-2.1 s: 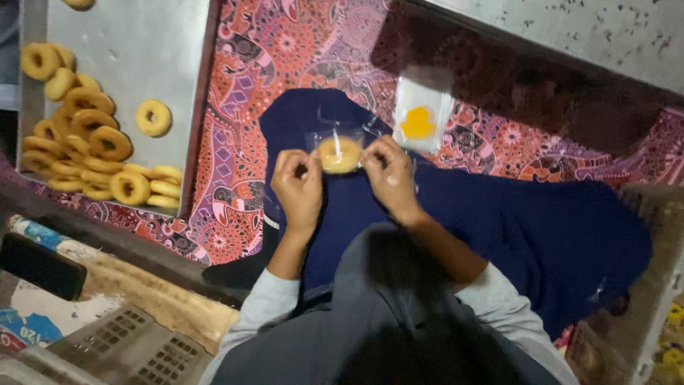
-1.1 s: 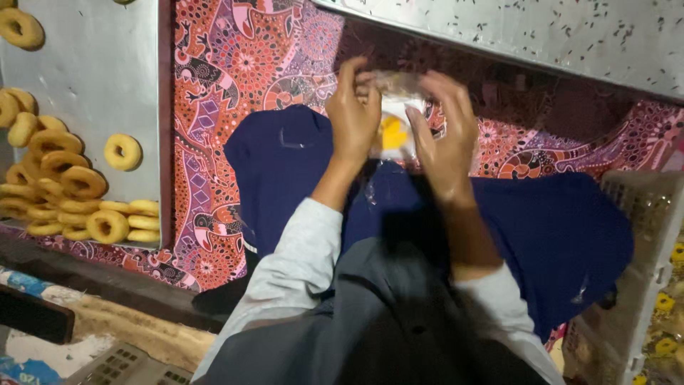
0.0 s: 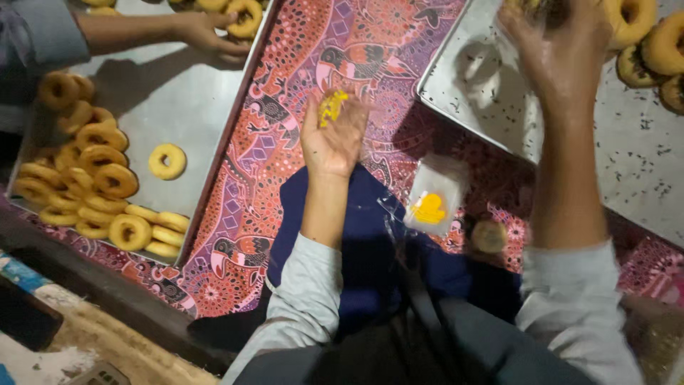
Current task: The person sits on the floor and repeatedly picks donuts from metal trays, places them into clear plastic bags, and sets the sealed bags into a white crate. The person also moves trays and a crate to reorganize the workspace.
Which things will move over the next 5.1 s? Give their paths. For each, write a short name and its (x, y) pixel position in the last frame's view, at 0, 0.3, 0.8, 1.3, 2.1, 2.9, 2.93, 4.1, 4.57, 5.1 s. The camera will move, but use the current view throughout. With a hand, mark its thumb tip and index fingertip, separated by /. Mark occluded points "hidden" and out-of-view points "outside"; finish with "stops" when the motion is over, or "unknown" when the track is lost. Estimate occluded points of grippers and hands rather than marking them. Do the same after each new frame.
bagged donut: (488, 236) (488, 236) (488, 236) (488, 236) (488, 236) (488, 236) (488, 236) (659, 321) hidden hidden
clear bag with yellow logo: (338, 112) (378, 133) (388, 225) (341, 294) (366, 268) (375, 241) (385, 241) (683, 325) hidden hidden
sprinkled donut: hidden (401, 149) (393, 236) (340, 300) (365, 269) (373, 242) (383, 243) (679, 327) hidden hidden
empty clear bag with yellow logo: hidden hidden hidden hidden hidden hidden hidden hidden (441, 183) (481, 216)
left hand: (310, 97)/(332, 92) (332, 117)/(359, 99) (414, 276)/(409, 243) (328, 267)/(339, 260) (361, 285)/(350, 261) (367, 256)/(358, 262) (377, 255)/(369, 260) (509, 233)/(516, 209) (439, 191)/(442, 174) (490, 210)/(488, 180)

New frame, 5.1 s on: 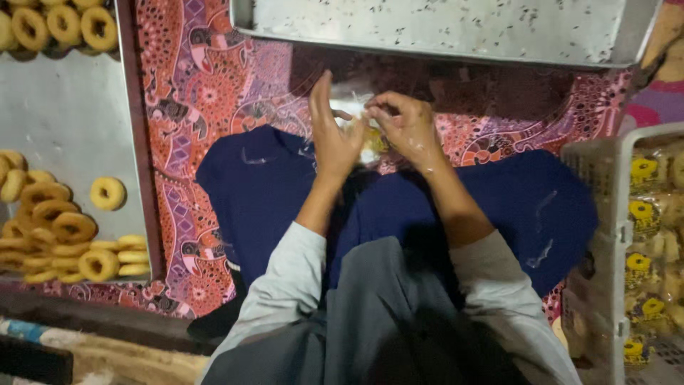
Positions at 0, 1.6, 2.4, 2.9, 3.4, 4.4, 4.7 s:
empty clear bag with yellow logo: (366, 128) hidden (391, 107) stops
clear bag with yellow logo: hidden (335, 114) (226, 74) (219, 84) (228, 159) (237, 213) (253, 211)
sprinkled donut: hidden hidden outside (224, 96) (242, 168) (241, 221) (253, 211)
left hand: (360, 118)/(339, 87) (310, 122)/(307, 114) (178, 71)/(195, 60) (183, 81)/(200, 53) (305, 218)/(251, 172) (211, 212)/(216, 201) (208, 223)/(184, 215)
right hand: (372, 109)/(374, 102) (360, 145)/(353, 132) outside (250, 128)/(257, 67) (261, 176)/(260, 134) (281, 153)/(272, 138) (278, 208)/(272, 186)

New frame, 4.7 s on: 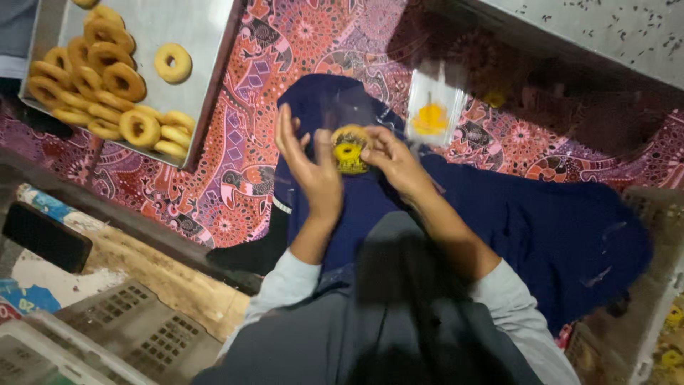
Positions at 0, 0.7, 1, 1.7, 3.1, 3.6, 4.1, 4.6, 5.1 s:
clear bag with yellow logo: (351, 148) (362, 141) (532, 122) hidden (500, 155) stops
sprinkled donut: (351, 148) (362, 142) (534, 123) hidden (500, 155) stops
clear bag with yellow logo: hidden hidden hidden (500, 106) (366, 30) (343, 24) (423, 26) (384, 150) (366, 171)
sprinkled donut: hidden hidden hidden hidden hidden (441, 1) (434, 45) (384, 152) (367, 175)
left hand: (320, 138)/(294, 125) (343, 149)/(339, 158) (473, 131)/(478, 121) (493, 108)/(493, 99) (344, 14)/(351, 15) (305, 20)/outside (445, 73)/(454, 55) (368, 144)/(374, 138) (357, 144)/(357, 137)
right hand: (365, 157)/(362, 136) (383, 153)/(386, 152) (537, 124)/(533, 122) (512, 116)/(515, 106) outside (449, 38)/outside (425, 71)/(456, 23) (393, 149)/(398, 133) (364, 144)/(353, 118)

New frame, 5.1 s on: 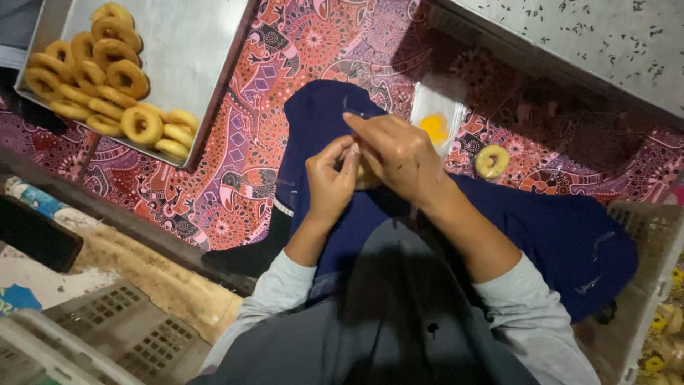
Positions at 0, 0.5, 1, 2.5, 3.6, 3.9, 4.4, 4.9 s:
clear bag with yellow logo: (492, 161) (492, 161) (492, 161) outside hidden hidden hidden hidden
sprinkled donut: (492, 161) (492, 161) (492, 161) outside hidden hidden hidden hidden
clear bag with yellow logo: (366, 169) (365, 159) (362, 149) outside hidden hidden hidden hidden
sprinkled donut: (366, 173) (364, 162) (363, 149) outside hidden hidden hidden hidden
clear bag with yellow logo: hidden hidden hidden (437, 98) (517, 69) (441, 84) (394, 64) (434, 69)
sprinkled donut: hidden hidden hidden hidden hidden outside outside (459, 90)
left hand: (357, 143)/(358, 137) (331, 140)/(315, 119) (347, 142)/(342, 156) (425, 101)/(421, 93) (507, 130)/(519, 105) (430, 56)/(426, 44) (369, 53)/(392, 47) (391, 56)/(423, 36)
right hand: (364, 142)/(356, 116) (374, 163)/(369, 144) (390, 147)/(394, 156) outside (509, 115)/(529, 87) (479, 101)/(477, 102) outside (449, 118)/(489, 81)

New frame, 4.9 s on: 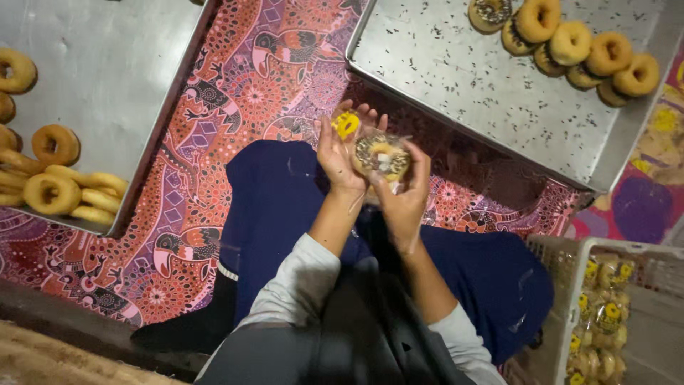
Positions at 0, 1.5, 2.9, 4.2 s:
clear bag with yellow logo: (358, 134) (360, 157) (304, 233) (333, 200)
sprinkled donut: (382, 157) (368, 161) (305, 241) (333, 200)
left hand: (318, 119)/(345, 102) (383, 194)/(388, 190) (282, 214)/(285, 201) (314, 214)/(311, 215)
right hand: (376, 178)/(406, 147) (376, 175)/(384, 146) (350, 194)/(345, 175) (350, 195)/(359, 185)

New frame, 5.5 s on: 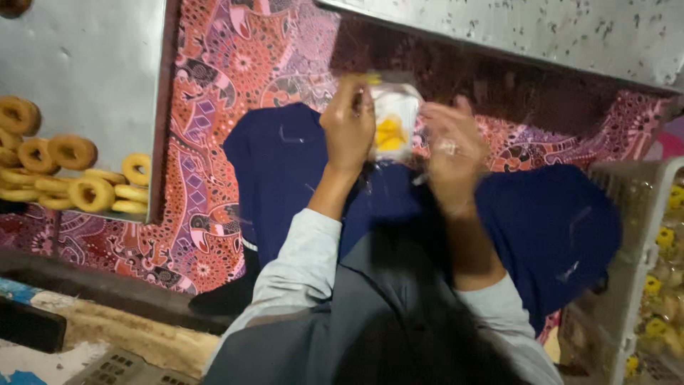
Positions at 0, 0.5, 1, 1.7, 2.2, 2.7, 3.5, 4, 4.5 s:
clear bag with yellow logo: (383, 91) (348, 88) (335, 85) (330, 92) (333, 101) (358, 104) (365, 116) (383, 143) (373, 153)
chocolate sprinkle donut: hidden hidden hidden (386, 140) (503, 21) stops
left hand: (369, 94)/(364, 80) (342, 72)/(332, 58) (323, 74)/(322, 70) (314, 78)/(306, 73) (321, 90)/(319, 81) (336, 111)/(361, 70) (340, 101)/(355, 84) (375, 141)/(377, 129) (362, 135)/(360, 126)
right hand: (430, 113)/(430, 98) (390, 140)/(382, 139) unknown

